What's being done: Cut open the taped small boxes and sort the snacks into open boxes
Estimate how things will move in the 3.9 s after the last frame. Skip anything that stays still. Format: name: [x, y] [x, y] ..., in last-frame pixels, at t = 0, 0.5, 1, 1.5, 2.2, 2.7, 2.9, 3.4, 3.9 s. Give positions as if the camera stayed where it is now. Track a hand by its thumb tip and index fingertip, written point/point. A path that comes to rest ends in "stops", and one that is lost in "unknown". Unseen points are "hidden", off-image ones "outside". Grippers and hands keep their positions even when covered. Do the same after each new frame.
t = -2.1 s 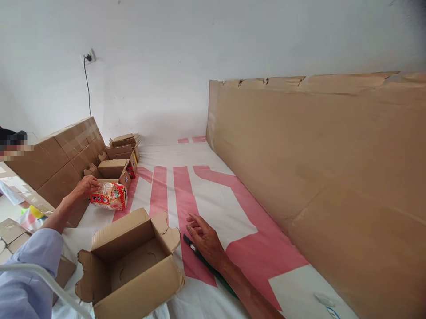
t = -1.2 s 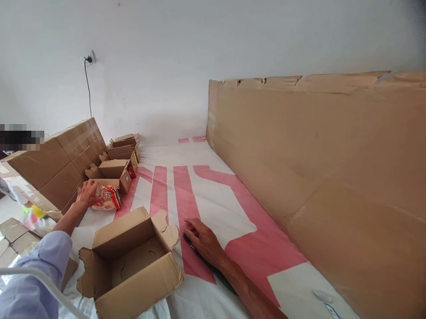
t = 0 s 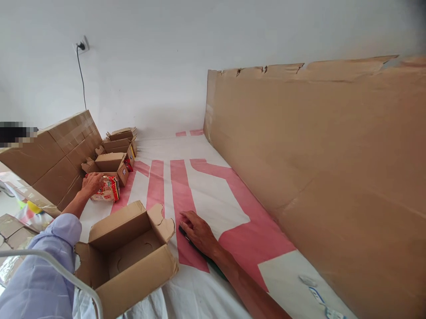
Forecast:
empty open cardboard box: [126, 255] [126, 255] [105, 220] [94, 203] [94, 198] [92, 207] stops
green utility knife: [203, 254] [203, 254] [203, 254] [203, 254] [203, 254] [204, 258] [205, 256] [233, 258] [234, 267]
left hand: [103, 181]/[105, 177] [113, 215]/[114, 207] [99, 203]/[106, 201] [84, 223]/[96, 206] [99, 218]/[99, 203] [108, 285]/[103, 262] [102, 292]/[96, 269] [84, 316]/[86, 294] outside/[30, 312]
right hand: [182, 221]/[177, 215] [182, 222]/[177, 215] [183, 223]/[177, 216] [182, 223]/[178, 217] [184, 226]/[179, 219] [190, 242]/[187, 233] [204, 253]/[202, 249] [229, 250]/[230, 250] [227, 256]/[230, 256]

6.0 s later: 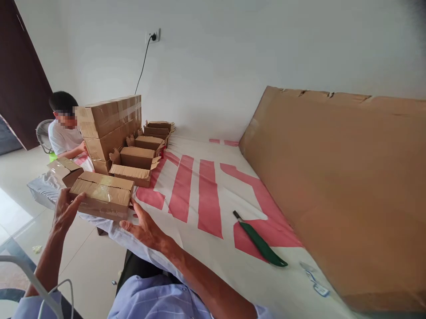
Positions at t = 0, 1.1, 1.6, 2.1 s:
green utility knife: [260, 243] [252, 233] [252, 222] [210, 191]
small taped cardboard box: [102, 196] [178, 210] [181, 213] [183, 213]
left hand: [85, 191]/[78, 190] [150, 199]/[150, 200] [149, 206]/[154, 204] [149, 236]/[150, 228]
right hand: [120, 220]/[125, 191] [251, 236]/[254, 236] [250, 224]/[248, 227] [208, 196]/[210, 195]

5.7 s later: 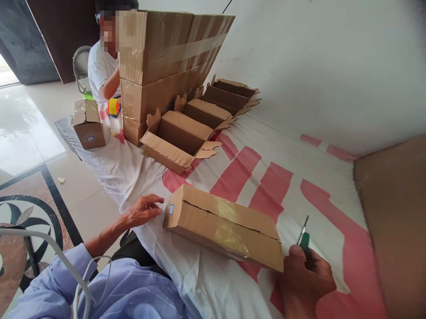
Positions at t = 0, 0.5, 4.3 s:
left hand: [164, 214]/[168, 205] [173, 213]/[169, 210] [170, 220]/[165, 214]

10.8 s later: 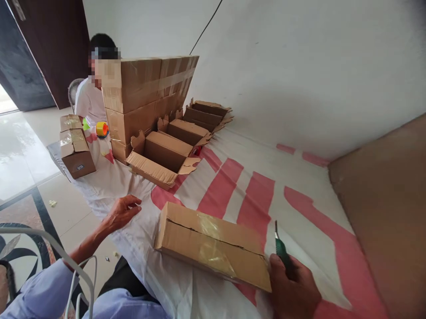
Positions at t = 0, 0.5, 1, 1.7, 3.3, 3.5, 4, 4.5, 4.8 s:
green utility knife: [282, 252] [286, 251] [263, 239] [317, 271] [278, 270] [280, 274] [248, 278] [248, 272] [316, 295]
small taped cardboard box: [212, 247] [211, 241] [208, 242] [176, 209] [208, 270] [209, 272] [208, 274] [208, 276] [206, 269]
left hand: [140, 207]/[142, 205] [153, 230]/[164, 218] [168, 222]/[174, 205] [154, 192]/[154, 180] [168, 236]/[169, 229] [168, 243]/[167, 234] [169, 247]/[180, 232] [168, 249]/[177, 236] [167, 244]/[176, 232]
right hand: [272, 257]/[277, 258] [281, 259]/[276, 263] [253, 260]/[249, 254] [332, 292]/[287, 267] [283, 282]/[260, 257] [284, 286]/[257, 257] [253, 289]/[223, 265] [253, 282]/[240, 287] [323, 308]/outside

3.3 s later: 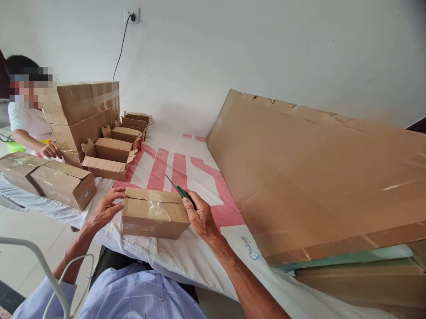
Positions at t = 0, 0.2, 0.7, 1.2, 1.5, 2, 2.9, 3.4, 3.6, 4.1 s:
green utility knife: [184, 195] [184, 196] [171, 203] [170, 199] [195, 196] [212, 220] hidden hidden hidden [215, 220]
small taped cardboard box: [155, 213] [156, 213] [155, 214] [155, 215] [154, 212] [158, 211] [162, 210] [163, 223] [162, 222] [164, 225]
left hand: [127, 203]/[128, 202] [129, 209]/[128, 205] [130, 210]/[135, 200] [130, 212]/[134, 202] [128, 210]/[133, 201] [131, 229]/[131, 185] [127, 200]/[127, 180] [141, 238]/[131, 194] [144, 244]/[132, 196] [144, 242]/[131, 195]
right hand: [183, 196]/[177, 193] [183, 197]/[175, 193] [171, 204]/[159, 203] [169, 199]/[168, 208] [194, 196]/[198, 206] [213, 222]/[210, 219] [203, 201]/[191, 188] [200, 214]/[190, 209] [201, 213]/[192, 211] [160, 232]/[158, 226]

